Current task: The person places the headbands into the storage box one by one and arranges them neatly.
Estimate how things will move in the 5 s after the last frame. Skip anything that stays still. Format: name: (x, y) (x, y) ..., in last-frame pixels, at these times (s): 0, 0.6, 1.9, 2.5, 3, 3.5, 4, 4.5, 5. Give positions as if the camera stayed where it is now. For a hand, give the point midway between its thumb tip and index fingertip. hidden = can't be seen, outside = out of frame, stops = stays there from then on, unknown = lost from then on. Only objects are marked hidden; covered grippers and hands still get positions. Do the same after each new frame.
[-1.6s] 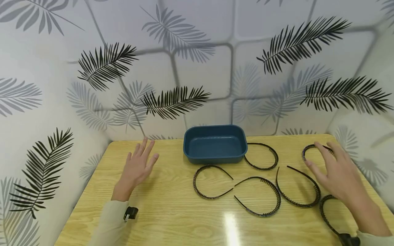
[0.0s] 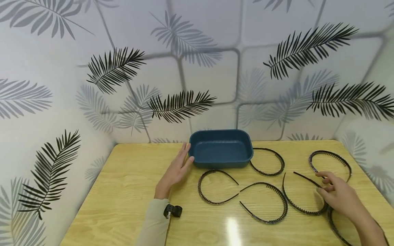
black toothed headband: (305, 195) (304, 197) (303, 190) (297, 181) (288, 176) (274, 173) (263, 168) (246, 158) (233, 145)
right hand: (307, 175) (308, 182) (310, 180) (305, 174) (296, 169) (285, 167) (274, 162) (258, 153) (244, 142)

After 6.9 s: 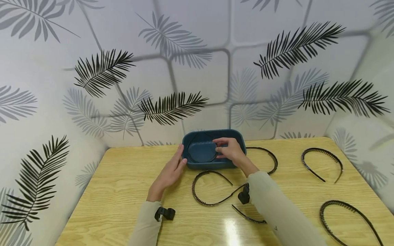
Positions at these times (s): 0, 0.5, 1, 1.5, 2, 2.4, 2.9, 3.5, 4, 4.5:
right hand: (214, 144) (214, 145) (212, 147) (212, 148) (214, 145) (217, 140) (224, 141) (242, 147) (260, 153) (282, 161)

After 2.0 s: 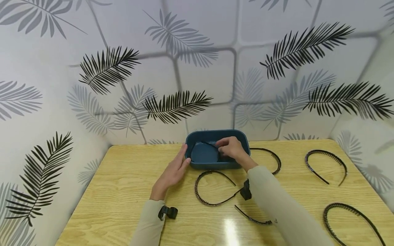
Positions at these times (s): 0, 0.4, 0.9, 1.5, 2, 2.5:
right hand: (217, 145) (220, 140) (228, 141) (246, 147) (264, 154) (287, 162)

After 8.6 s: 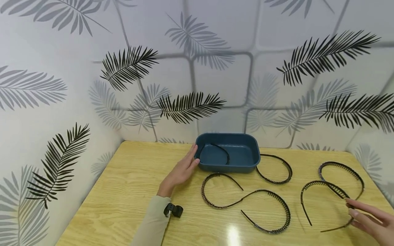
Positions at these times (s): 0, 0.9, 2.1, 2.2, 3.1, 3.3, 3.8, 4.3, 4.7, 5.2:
black toothed headband: hidden (310, 193) (276, 174) (274, 172) (250, 156) (243, 153) (231, 147) (223, 145) (219, 147) (218, 150)

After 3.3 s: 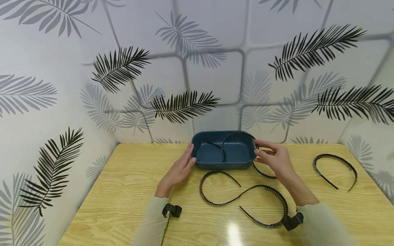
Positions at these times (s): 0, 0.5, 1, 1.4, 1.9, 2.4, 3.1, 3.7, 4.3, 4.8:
black toothed headband: (239, 150) (227, 144) (219, 143) (215, 146) (214, 148) (211, 150) stops
right hand: (252, 144) (239, 139) (230, 138) (227, 140) (225, 141) (222, 143) (221, 145) (221, 145) (224, 143) (232, 140)

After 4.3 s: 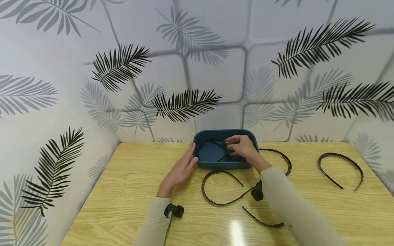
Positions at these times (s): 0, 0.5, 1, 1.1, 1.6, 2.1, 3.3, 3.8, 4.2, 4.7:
right hand: (226, 142) (234, 139) (247, 140) (250, 140) (266, 143) (279, 145) (283, 156) (281, 159) stops

